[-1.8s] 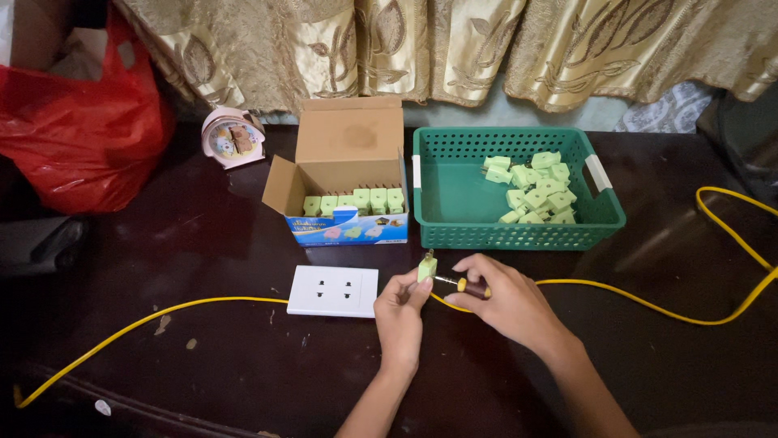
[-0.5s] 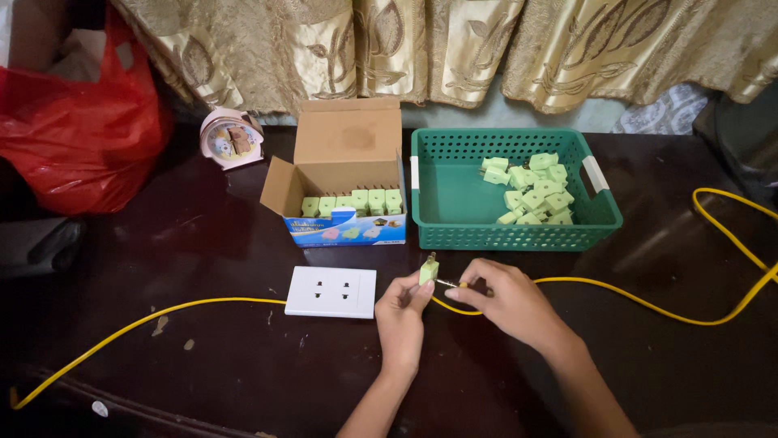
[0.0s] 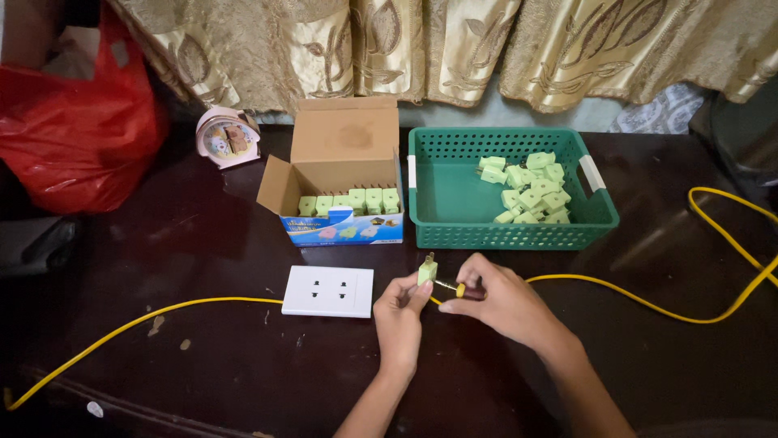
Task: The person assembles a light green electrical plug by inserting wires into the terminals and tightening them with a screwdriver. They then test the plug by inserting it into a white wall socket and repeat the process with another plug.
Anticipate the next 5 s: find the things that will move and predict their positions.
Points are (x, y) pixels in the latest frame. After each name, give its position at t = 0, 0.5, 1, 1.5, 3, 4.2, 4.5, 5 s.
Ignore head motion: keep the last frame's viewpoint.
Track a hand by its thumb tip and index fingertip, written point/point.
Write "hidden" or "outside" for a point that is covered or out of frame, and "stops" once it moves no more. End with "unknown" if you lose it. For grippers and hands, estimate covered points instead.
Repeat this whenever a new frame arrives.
light green electrical plug: (427, 271) (427, 270) (428, 272) (428, 272) (423, 269) (372, 285) (347, 278) (339, 279)
maroon and yellow screwdriver: (463, 291) (458, 284) (460, 288) (466, 290) (475, 268) stops
yellow plug cable: (604, 283) (605, 284) (606, 284) (607, 284) (606, 285) (588, 261) (563, 272) (559, 277)
left hand: (428, 285)/(427, 275) (430, 284)/(428, 274) (430, 286)/(428, 275) (430, 285)/(429, 275) (432, 281)/(423, 258) (342, 317)/(294, 260) stops
right hand: (445, 311)/(466, 288) (457, 278)/(454, 284) (452, 292)/(467, 295) (448, 307)/(468, 291) (468, 276)/(477, 268) (375, 292)/(375, 276) (339, 290)/(344, 273) (334, 293)/(338, 275)

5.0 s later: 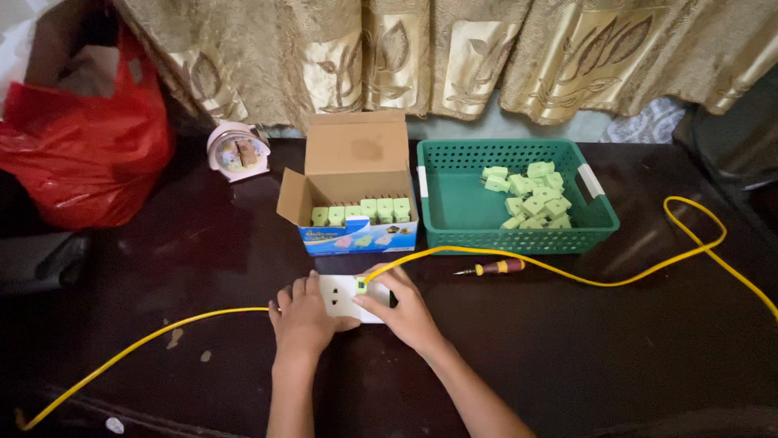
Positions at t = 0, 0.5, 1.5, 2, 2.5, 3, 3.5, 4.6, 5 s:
left hand: (358, 323)/(311, 273) (362, 316)/(309, 273) (365, 321)/(319, 281) stops

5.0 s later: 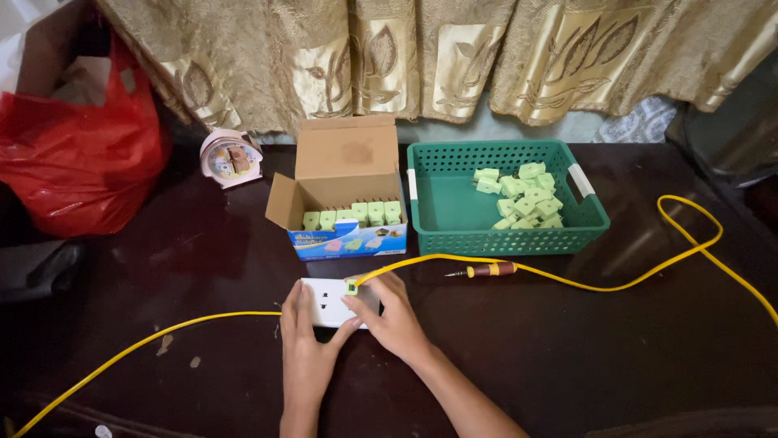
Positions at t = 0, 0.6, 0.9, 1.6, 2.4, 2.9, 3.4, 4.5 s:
light green electrical plug: (351, 287) (348, 288) (350, 289) (349, 289) (349, 288) (353, 281) (354, 284) (464, 271)
maroon and yellow screwdriver: (484, 270) (484, 270) (484, 270) (484, 270) (484, 270) (484, 270) (484, 270) (499, 275)
yellow plug cable: (566, 281) (566, 282) (568, 282) (567, 280) (566, 280) (569, 279) (568, 282) (659, 294)
left hand: (353, 323)/(306, 284) (352, 323)/(305, 284) (352, 323)/(306, 285) (351, 323)/(305, 284) (352, 324)/(306, 286) (352, 322)/(304, 285) (356, 325)/(304, 284) (458, 281)/(458, 260)
right hand: (346, 298)/(348, 285) (344, 300)/(345, 285) (344, 300)/(347, 287) (345, 300)/(350, 289) (343, 299)/(343, 286) (347, 293)/(345, 280) (347, 295)/(346, 283) (497, 284)/(504, 274)

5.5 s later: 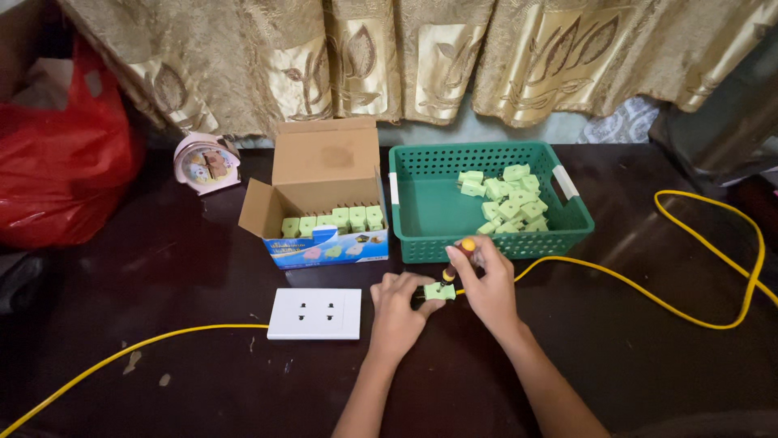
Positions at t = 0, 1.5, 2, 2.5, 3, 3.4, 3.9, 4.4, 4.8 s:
right hand: (451, 251)/(456, 248) (460, 256)/(458, 239) (467, 250)/(452, 233) (454, 261)/(462, 251) (465, 255)/(454, 226) (456, 261)/(463, 252) (464, 257)/(448, 237) (453, 263)/(461, 252) (466, 256)/(454, 234)

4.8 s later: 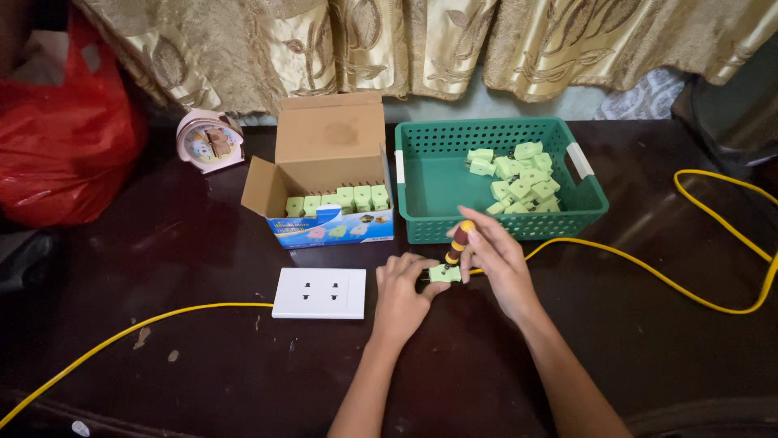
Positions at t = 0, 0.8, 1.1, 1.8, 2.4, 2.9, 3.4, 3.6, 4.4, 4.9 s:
light green electrical plug: (445, 274) (443, 274) (444, 274) (442, 274) (443, 293) stops
maroon and yellow screwdriver: (457, 246) (459, 249) (457, 248) (479, 232) (458, 246) (455, 243) (462, 240) (478, 245) (493, 261) (486, 254)
left hand: (449, 286)/(438, 266) (449, 286)/(438, 266) (448, 287)/(438, 266) (446, 287)/(435, 260) (444, 307)/(436, 280) (459, 301)/(437, 272) (461, 302)/(435, 269) (456, 309)/(436, 271) (445, 309)/(437, 288) (446, 312)/(438, 290)
right hand: (473, 234)/(461, 211) (457, 244)/(467, 227) (457, 241)/(455, 223) (495, 222)/(496, 207) (463, 236)/(467, 229) (457, 238)/(467, 226) (466, 235)/(477, 224) (487, 244)/(500, 240) (507, 255)/(493, 228) (489, 262)/(481, 250)

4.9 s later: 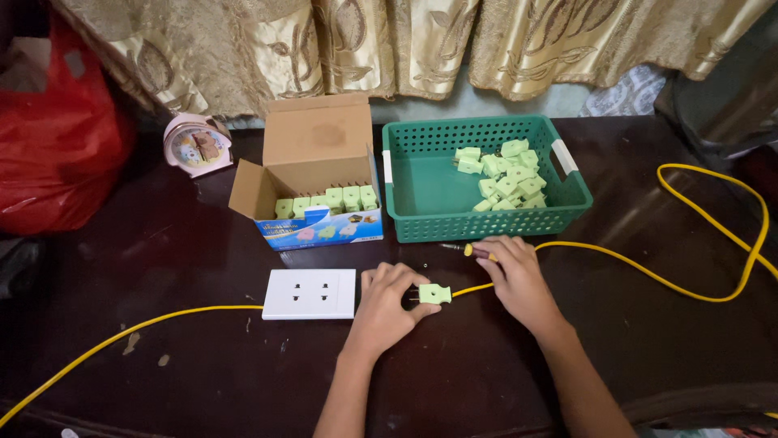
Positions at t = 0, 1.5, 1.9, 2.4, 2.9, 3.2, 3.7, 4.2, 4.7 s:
left hand: (437, 311)/(428, 289) (439, 316)/(429, 294) (443, 310)/(431, 295) (432, 278)/(429, 277) (425, 275)/(428, 270) (419, 282)/(423, 278) (414, 278)/(420, 285) stops
right hand: (479, 260)/(470, 248) (470, 279)/(470, 267) (459, 304)/(462, 300) (458, 305)/(458, 308) (459, 304)/(458, 307) (461, 301)/(462, 303) stops

